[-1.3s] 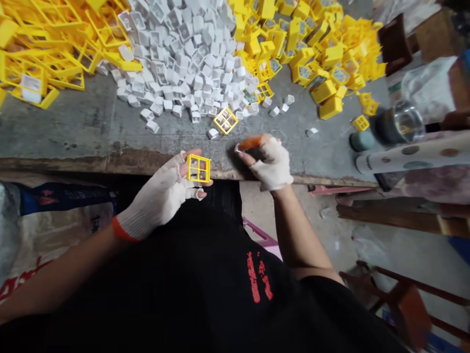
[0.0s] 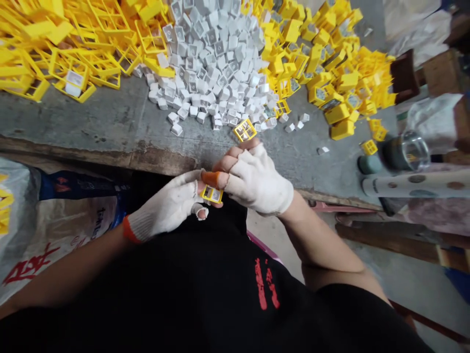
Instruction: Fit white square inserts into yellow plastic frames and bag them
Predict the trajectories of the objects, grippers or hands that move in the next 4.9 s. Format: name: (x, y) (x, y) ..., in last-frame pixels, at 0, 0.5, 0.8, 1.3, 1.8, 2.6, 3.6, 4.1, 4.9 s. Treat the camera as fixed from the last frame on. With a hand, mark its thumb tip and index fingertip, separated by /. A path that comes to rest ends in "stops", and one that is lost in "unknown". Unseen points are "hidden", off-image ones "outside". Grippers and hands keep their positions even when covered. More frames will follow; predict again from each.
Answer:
yellow four-cell frame: (212, 193) (189, 171) (186, 167) (152, 165) (152, 166) (215, 179) (203, 158) (204, 158) (215, 180)
yellow box housing: hidden hidden hidden hidden hidden hidden hidden (299, 123) (235, 175)
white square insert: (216, 196) (193, 177) (191, 169) (160, 166) (159, 172) hidden (208, 162) (210, 163) hidden
white square insert: (211, 150) (181, 165) (176, 165) (137, 163) (136, 163) (214, 175) (205, 148) (204, 149) hidden
white square insert: hidden (215, 121) (203, 158) (154, 171) (151, 173) (213, 186) (199, 163) (201, 165) hidden
white square insert: hidden hidden hidden hidden (182, 153) (225, 169) (206, 152) (207, 153) hidden
left hand: (213, 181)/(212, 182) (188, 164)/(185, 163) (184, 170)/(178, 155) (150, 165)/(150, 154) (142, 160)/(155, 154) (217, 179)/(214, 168) (213, 150)/(200, 150) (205, 154)/(202, 150) (215, 178)/(218, 166)
right hand: (204, 182)/(197, 180) (219, 122)/(218, 122) (199, 151)/(206, 154) (185, 141)/(182, 136) (179, 162)/(182, 149) (216, 179)/(219, 171) (290, 93)/(293, 79) (283, 131)/(283, 107) (231, 192)/(229, 156)

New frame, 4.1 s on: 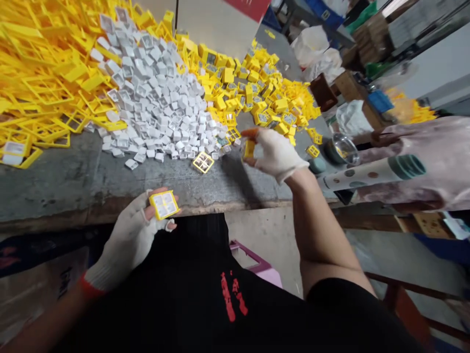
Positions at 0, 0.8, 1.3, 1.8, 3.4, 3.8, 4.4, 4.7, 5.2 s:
yellow four-cell frame: (164, 204) (177, 223) (172, 226) hidden hidden hidden hidden hidden hidden
yellow four-cell frame: (203, 162) (203, 162) (203, 162) (203, 162) (197, 163) (192, 200) (153, 219) (167, 213) (162, 220)
yellow box housing: (250, 149) (197, 212) (188, 220) (172, 229) hidden hidden hidden hidden hidden
white square insert: hidden hidden hidden hidden hidden hidden (200, 163) (198, 181) (157, 213)
left hand: (161, 203)/(164, 193) (175, 224)/(179, 208) (176, 227)/(183, 212) (178, 237)/(173, 210) unknown
right hand: (239, 157)/(234, 138) (197, 229)/(188, 196) (189, 239)/(177, 208) (170, 255)/(168, 214) (183, 171)/(184, 144) (187, 211)/(188, 172) (209, 167)/(200, 163) (196, 185)/(195, 182) (195, 174)/(193, 170)

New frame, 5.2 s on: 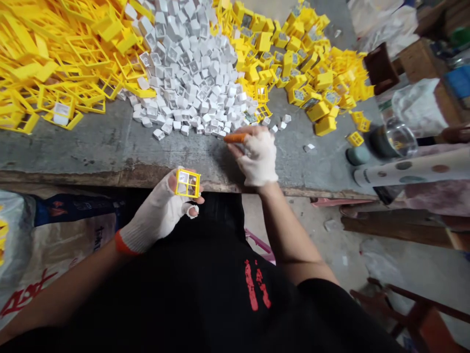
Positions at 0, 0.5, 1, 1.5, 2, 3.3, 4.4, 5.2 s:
yellow four-cell frame: (188, 183) (191, 180) (196, 194) (188, 179) (198, 189) (190, 176) (200, 170) (202, 171)
white square insert: (183, 177) (184, 177) (192, 193) (182, 175) (192, 184) (184, 172) (197, 164) (198, 165)
white square insert: hidden (201, 168) (198, 186) (192, 172) (201, 183) (193, 172) (206, 165) (207, 166)
white square insert: hidden hidden hidden (230, 139) (203, 194) (195, 182) (206, 175) (208, 177)
white square insert: hidden hidden hidden hidden hidden (211, 165) (197, 174) (199, 176)
left hand: (180, 173)/(192, 178) (184, 171)/(188, 169) (197, 194)/(187, 181) (190, 167)/(187, 168) (197, 179)/(192, 177) (187, 166)/(186, 169) (207, 161)/(198, 158) (208, 161)/(197, 161)
right hand: (219, 148)/(217, 145) (197, 161)/(211, 169) (194, 182)/(203, 177) (232, 139)/(232, 141) (209, 177)/(213, 174) (206, 168)/(208, 166) (310, 120)/(319, 114) (280, 117)/(286, 105)

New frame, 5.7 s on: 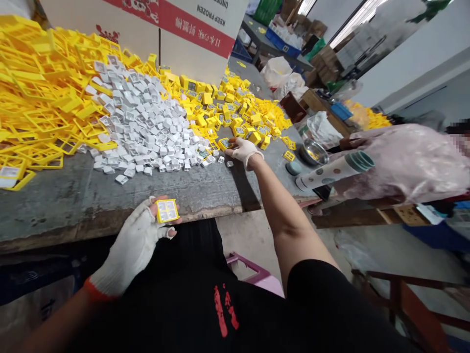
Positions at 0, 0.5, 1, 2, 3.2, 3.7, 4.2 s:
yellow four-cell frame: (167, 210) (163, 211) (166, 218) (157, 230) hidden hidden hidden
yellow box housing: hidden (239, 136) (196, 189) (169, 226) hidden hidden hidden
left hand: (161, 203)/(158, 198) (158, 204)/(156, 202) (160, 207)/(165, 209) (159, 219)/(165, 216) unknown
right hand: (225, 152)/(226, 143) (230, 146)/(228, 134) (202, 199)/(195, 181) (166, 248)/(158, 215) unknown

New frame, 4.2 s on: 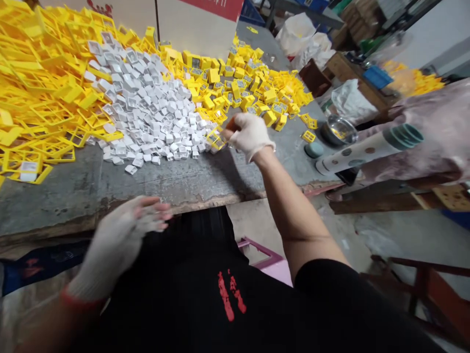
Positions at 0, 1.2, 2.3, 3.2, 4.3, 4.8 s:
yellow four-cell frame: (215, 140) (195, 199) (186, 191) (142, 308) (181, 203) (179, 185)
white square insert: hidden hidden hidden hidden (198, 152) (206, 177)
right hand: (226, 135)/(225, 136) (210, 199)/(200, 191) (183, 194)/(181, 190) (193, 231)/(182, 228) (201, 171)/(197, 165) (209, 179)/(206, 180)

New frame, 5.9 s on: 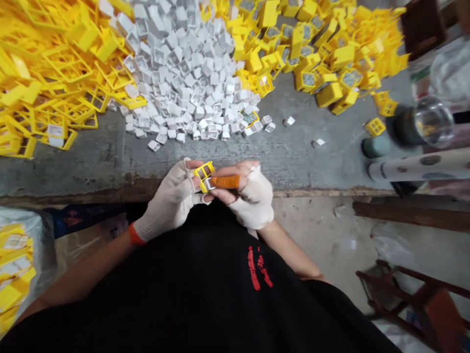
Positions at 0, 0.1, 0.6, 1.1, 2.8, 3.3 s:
yellow four-cell frame: (206, 177) (207, 178) (218, 163) (229, 169) (219, 172) (214, 164)
white square insert: (209, 183) (207, 185) (215, 167) (227, 174) (216, 178) (211, 168)
white square insert: (269, 126) (269, 126) (265, 124) (239, 162) (218, 167) (211, 159)
white square insert: (267, 120) (267, 120) (267, 120) (267, 120) (226, 179) (226, 170)
left hand: (206, 175)/(196, 168) (208, 176)/(197, 168) (226, 152)/(206, 155) (230, 163)/(222, 157) (221, 164)/(218, 166) (225, 157)/(207, 159)
right hand: (212, 190)/(209, 183) (207, 193)/(202, 186) (267, 126)/(266, 125) (234, 155)/(239, 161) (220, 194)/(214, 186) (281, 118)/(285, 119)

